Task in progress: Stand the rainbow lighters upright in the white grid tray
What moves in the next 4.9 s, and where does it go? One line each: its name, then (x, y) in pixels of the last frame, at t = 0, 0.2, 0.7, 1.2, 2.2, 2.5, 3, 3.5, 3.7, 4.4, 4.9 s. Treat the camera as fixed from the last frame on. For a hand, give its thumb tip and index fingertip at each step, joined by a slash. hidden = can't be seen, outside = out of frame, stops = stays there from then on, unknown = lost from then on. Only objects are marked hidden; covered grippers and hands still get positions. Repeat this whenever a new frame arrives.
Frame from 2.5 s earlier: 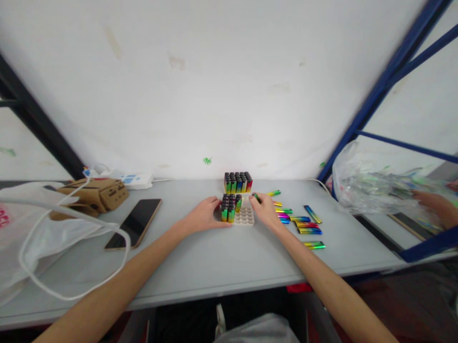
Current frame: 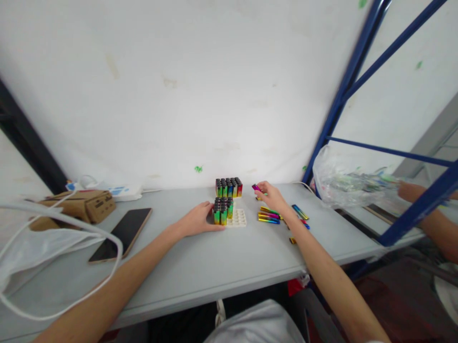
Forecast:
magenta rainbow lighter: (258, 190) (256, 189) (252, 200) (241, 204) (231, 212) stops
green rainbow lighter: (271, 207) (271, 207) (271, 207) (271, 207) (268, 208) (267, 208) (257, 194) (254, 198) (254, 195) (243, 207) (234, 216)
right hand: (256, 192)/(256, 188) (252, 185)/(248, 187) (249, 188)/(253, 203) (234, 204)/(237, 207) (232, 213)/(239, 214) (265, 209)/(266, 207) (258, 191)/(253, 186) (250, 189)/(247, 198) (245, 191)/(250, 202) (237, 206)/(242, 213) (229, 218)/(235, 221)

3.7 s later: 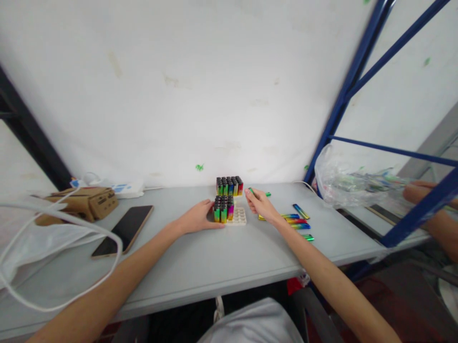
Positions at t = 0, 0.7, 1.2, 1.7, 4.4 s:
green rainbow lighter: (254, 193) (243, 206) (233, 214) (230, 214) (226, 218)
magenta rainbow lighter: hidden hidden (276, 215) (276, 215) (245, 194)
right hand: (246, 190)/(250, 201) (237, 204)/(242, 211) (229, 216)/(235, 220) (232, 218)/(241, 222) (238, 193)/(241, 201)

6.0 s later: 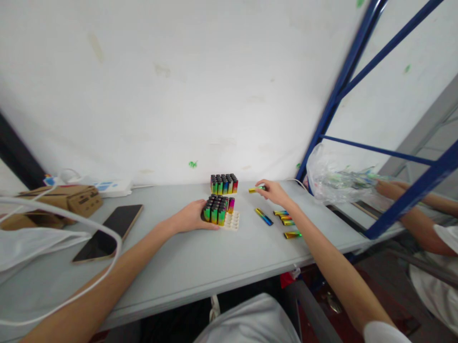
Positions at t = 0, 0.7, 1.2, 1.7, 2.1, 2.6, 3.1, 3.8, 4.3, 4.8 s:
green rainbow lighter: (257, 190) (246, 194) (242, 195) (234, 205) (231, 204) (231, 208) stops
blue rainbow lighter: (294, 208) (294, 208) (294, 208) (294, 208) (294, 208) (290, 205) (270, 196) (259, 180) (249, 189) (245, 197)
right hand: (256, 190)/(256, 188) (238, 188)/(243, 201) (235, 193)/(238, 201) (231, 208)/(237, 210) (229, 211)/(237, 210) (272, 229)/(268, 207) (255, 215)/(251, 202) (256, 182)/(257, 180) (242, 187)/(241, 194) (237, 194)/(243, 202)

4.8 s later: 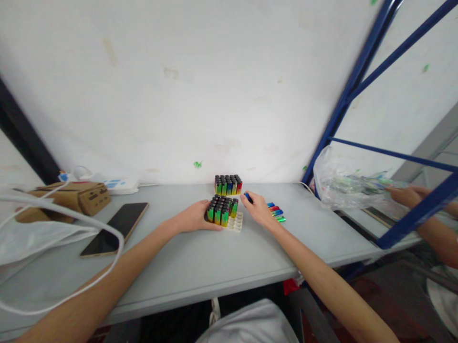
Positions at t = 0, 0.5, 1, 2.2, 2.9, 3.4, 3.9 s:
blue rainbow lighter: (249, 198) (240, 208) (234, 211) (234, 210) (234, 210) (234, 210) hidden
blue rainbow lighter: hidden hidden hidden (254, 200) (255, 197) (241, 210) (237, 213)
right hand: (241, 195)/(246, 204) (239, 206)/(246, 214) (236, 208)/(244, 214) (252, 191)/(250, 200) (247, 194)/(252, 205) (237, 210)/(246, 217) (232, 216)/(238, 219)

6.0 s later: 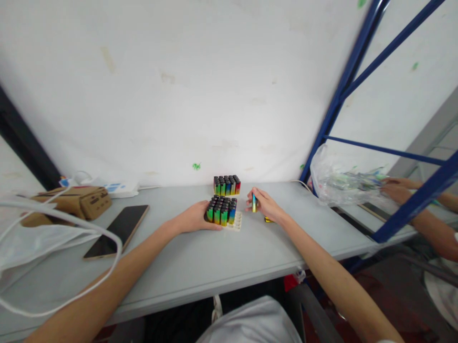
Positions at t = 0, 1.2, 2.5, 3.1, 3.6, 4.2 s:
blue rainbow lighter: (254, 201) (252, 204) (233, 217) stops
red rainbow lighter: (274, 209) (274, 209) (274, 209) (274, 209) (274, 210) (271, 200)
right hand: (253, 189)/(251, 199) (243, 205)/(245, 207) (229, 219)/(235, 221) (227, 222)/(237, 222) (265, 207)/(266, 207) (267, 201)/(268, 201)

